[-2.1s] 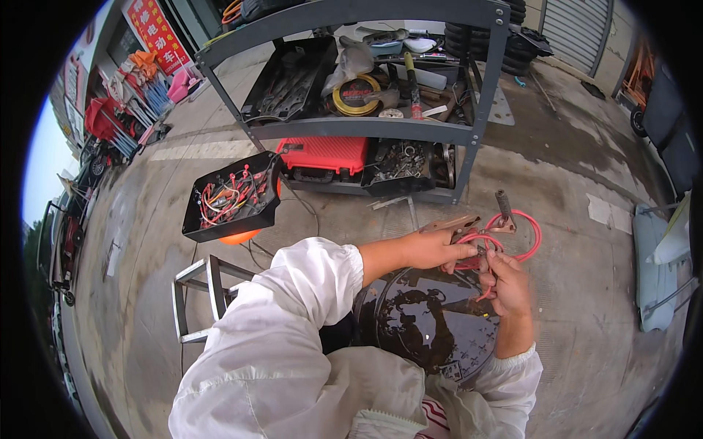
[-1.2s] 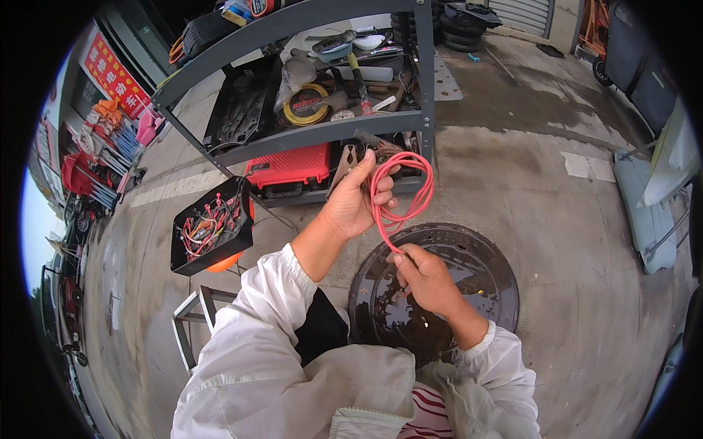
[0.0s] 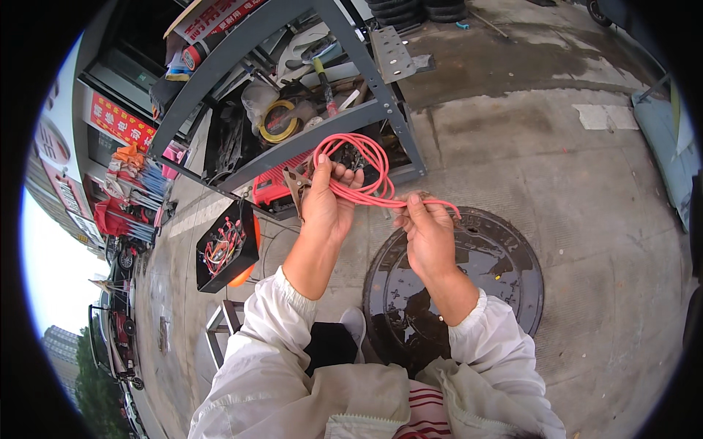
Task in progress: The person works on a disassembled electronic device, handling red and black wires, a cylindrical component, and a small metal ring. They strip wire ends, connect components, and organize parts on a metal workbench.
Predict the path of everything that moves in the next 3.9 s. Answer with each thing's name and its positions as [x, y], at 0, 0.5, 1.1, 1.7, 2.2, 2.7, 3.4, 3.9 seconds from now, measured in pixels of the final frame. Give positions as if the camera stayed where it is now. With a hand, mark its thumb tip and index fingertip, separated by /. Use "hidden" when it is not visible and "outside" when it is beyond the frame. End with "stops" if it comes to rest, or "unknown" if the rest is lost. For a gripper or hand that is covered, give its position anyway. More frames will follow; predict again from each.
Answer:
red jumper cable with clamps: [349, 168] [370, 137] [398, 166] [391, 196] [401, 194] [360, 245] [370, 232] [362, 232]
left hand: [321, 156]/[334, 162] [330, 130]/[351, 131] [377, 177]/[385, 178] [358, 168]/[369, 183] [370, 170]/[383, 192] [347, 223]/[352, 245] [346, 236]/[363, 229] [328, 216]/[342, 211]
right hand: [415, 196]/[406, 197] [444, 166]/[432, 171] [408, 180]/[398, 172] [388, 216]/[383, 206] [418, 209]/[412, 193] [344, 271]/[335, 257] [386, 234]/[383, 239] [381, 236]/[379, 240]

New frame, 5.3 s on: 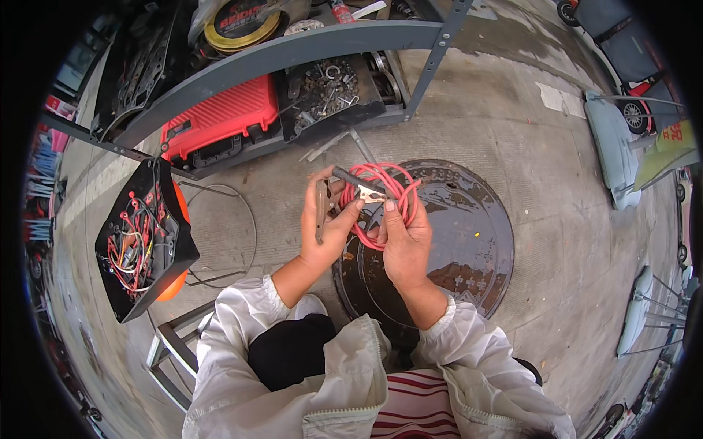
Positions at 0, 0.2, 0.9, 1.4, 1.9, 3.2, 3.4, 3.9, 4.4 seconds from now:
red jumper cable with clamps: [376, 202] [374, 206] [369, 221] [374, 208] [386, 204] [457, 80] outside outside outside
translucent plastic bag: [202, 18] [202, 18] [202, 18] [202, 18] [202, 18] [202, 18] [202, 18] [202, 18] outside
left hand: [361, 200]/[344, 175] [354, 204]/[345, 177] [358, 211]/[355, 197] [348, 208]/[333, 175] [321, 204]/[331, 183] [295, 138]/[301, 149] [295, 162]/[304, 163] [289, 239]/[298, 236] [284, 241]/[292, 238]
right hand: [391, 203]/[389, 193] [389, 205]/[386, 196] [373, 217]/[373, 201] [395, 198]/[388, 187] [412, 194]/[403, 183] [471, 107]/[474, 85] [435, 10]/[441, 1] outside outside

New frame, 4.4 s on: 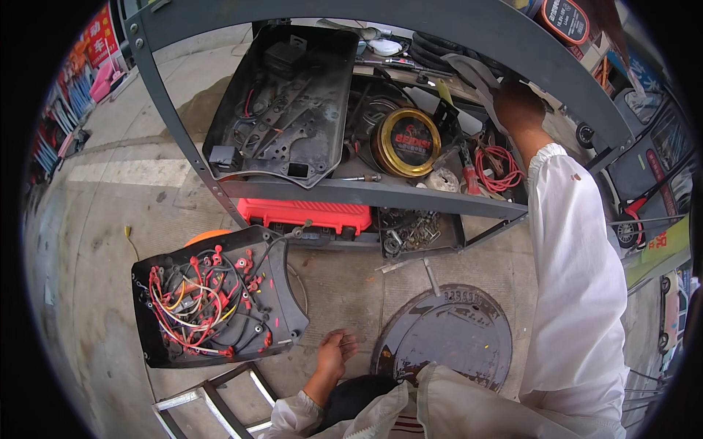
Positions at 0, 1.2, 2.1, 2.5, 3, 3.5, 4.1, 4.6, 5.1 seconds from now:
translucent plastic bag: [475, 77] [506, 149] stops
black power cord: hidden [464, 88] [568, 149] [641, 207] [594, 358] [581, 325] [565, 328] [554, 337] [561, 314]
round gold tin: [408, 142] [408, 142] [422, 148] [420, 154] stops
rusty T-handle wrench: hidden [375, 140] [415, 87] [392, 88] [379, 88] stops
left hand: [341, 332]/[347, 331] [348, 330]/[354, 330] [444, 159]/[410, 118] [428, 108]/[411, 106] [472, 218]/[458, 223] [511, 204]/[521, 209] [533, 252]/[529, 255] [561, 330]/[549, 334] [557, 303]/[541, 310]
right hand: [490, 92]/[504, 95] [483, 91]/[471, 101] [601, 171]/[581, 171] [677, 253]/[659, 231] [615, 372]/[600, 358] [614, 322]/[609, 325] [599, 308]/[594, 318] [567, 320]/[569, 317] [584, 316]/[577, 306]

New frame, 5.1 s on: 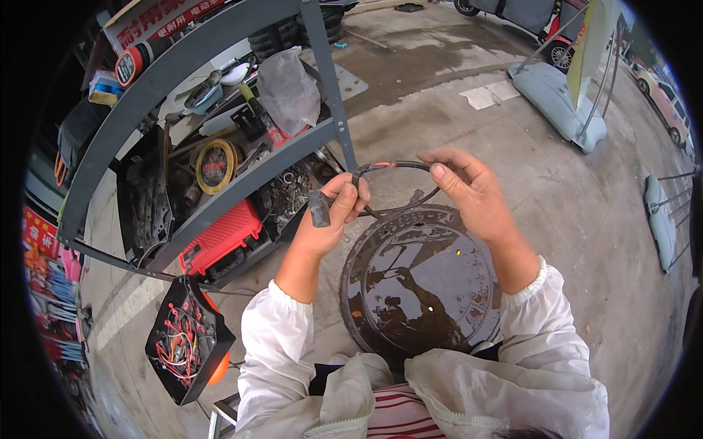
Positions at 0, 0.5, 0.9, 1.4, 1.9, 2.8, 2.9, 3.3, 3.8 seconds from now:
black power cord: [393, 187] [339, 153] [354, 179] [362, 186] [371, 188] [401, 186] [401, 185] [410, 194] [364, 231]
left hand: [351, 184]/[364, 199] [245, 157]/[267, 168] [304, 164]/[319, 177] [313, 163]/[329, 178] [324, 164]/[338, 181] [378, 181]/[378, 191] [379, 182]/[380, 187] [405, 209]/[392, 190] [387, 229]/[381, 241]
right hand: [437, 165]/[430, 160] [444, 155]/[420, 155] [404, 181]/[411, 186] [405, 184]/[413, 189] [407, 185]/[414, 194] [398, 207]/[402, 180] [395, 213]/[401, 179] [388, 258]/[381, 212] [380, 273]/[382, 207]

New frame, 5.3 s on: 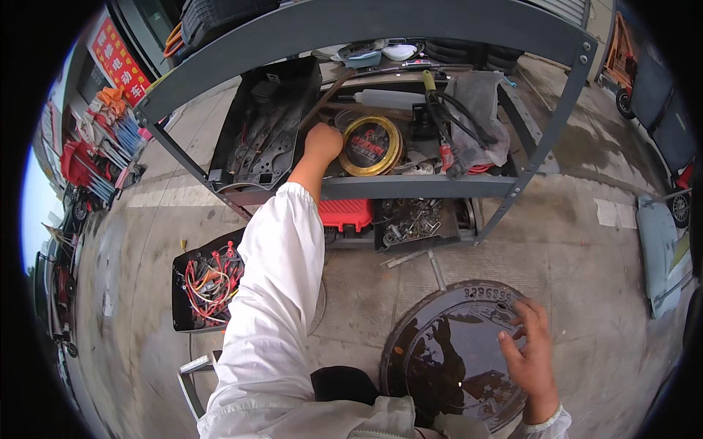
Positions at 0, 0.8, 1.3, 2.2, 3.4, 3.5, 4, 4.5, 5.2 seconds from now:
short wire with ring terminals: hidden hidden hidden hidden [346, 185] [339, 200] [412, 327] [420, 332] [416, 340]
left hand: [333, 134]/[331, 133] [322, 128]/[317, 127] [317, 126]/[313, 125] [320, 136]/[320, 135] [321, 198]/[328, 178] [317, 220]/[322, 195] [390, 310]/[402, 304] [412, 320]/[417, 292] [396, 305]/[404, 314]
right hand: [504, 339]/[517, 304] [496, 354]/[503, 333] [486, 360]/[495, 341] [470, 376]/[478, 355] [442, 366]/[446, 344] [439, 367]/[442, 344] [432, 332]/[426, 318] [426, 344]/[421, 332] [434, 344]/[431, 332]

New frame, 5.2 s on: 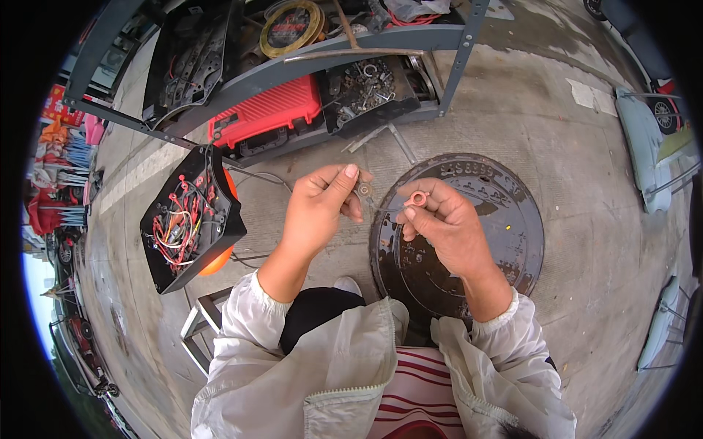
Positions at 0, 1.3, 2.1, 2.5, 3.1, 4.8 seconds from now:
short wire with ring terminals: [387, 207] [381, 196] [382, 199] [399, 197] [354, 173] [431, 221]
left hand: [352, 169]/[367, 181] [330, 159]/[352, 169] [341, 160]/[360, 173] [389, 199]/[390, 189] [336, 184]/[341, 174] [418, 240]/[426, 237]
right hand: [409, 209]/[403, 195] [404, 211]/[399, 191] [408, 206]/[401, 193] [416, 204]/[409, 197] [419, 192]/[409, 184] [447, 195]/[441, 203]

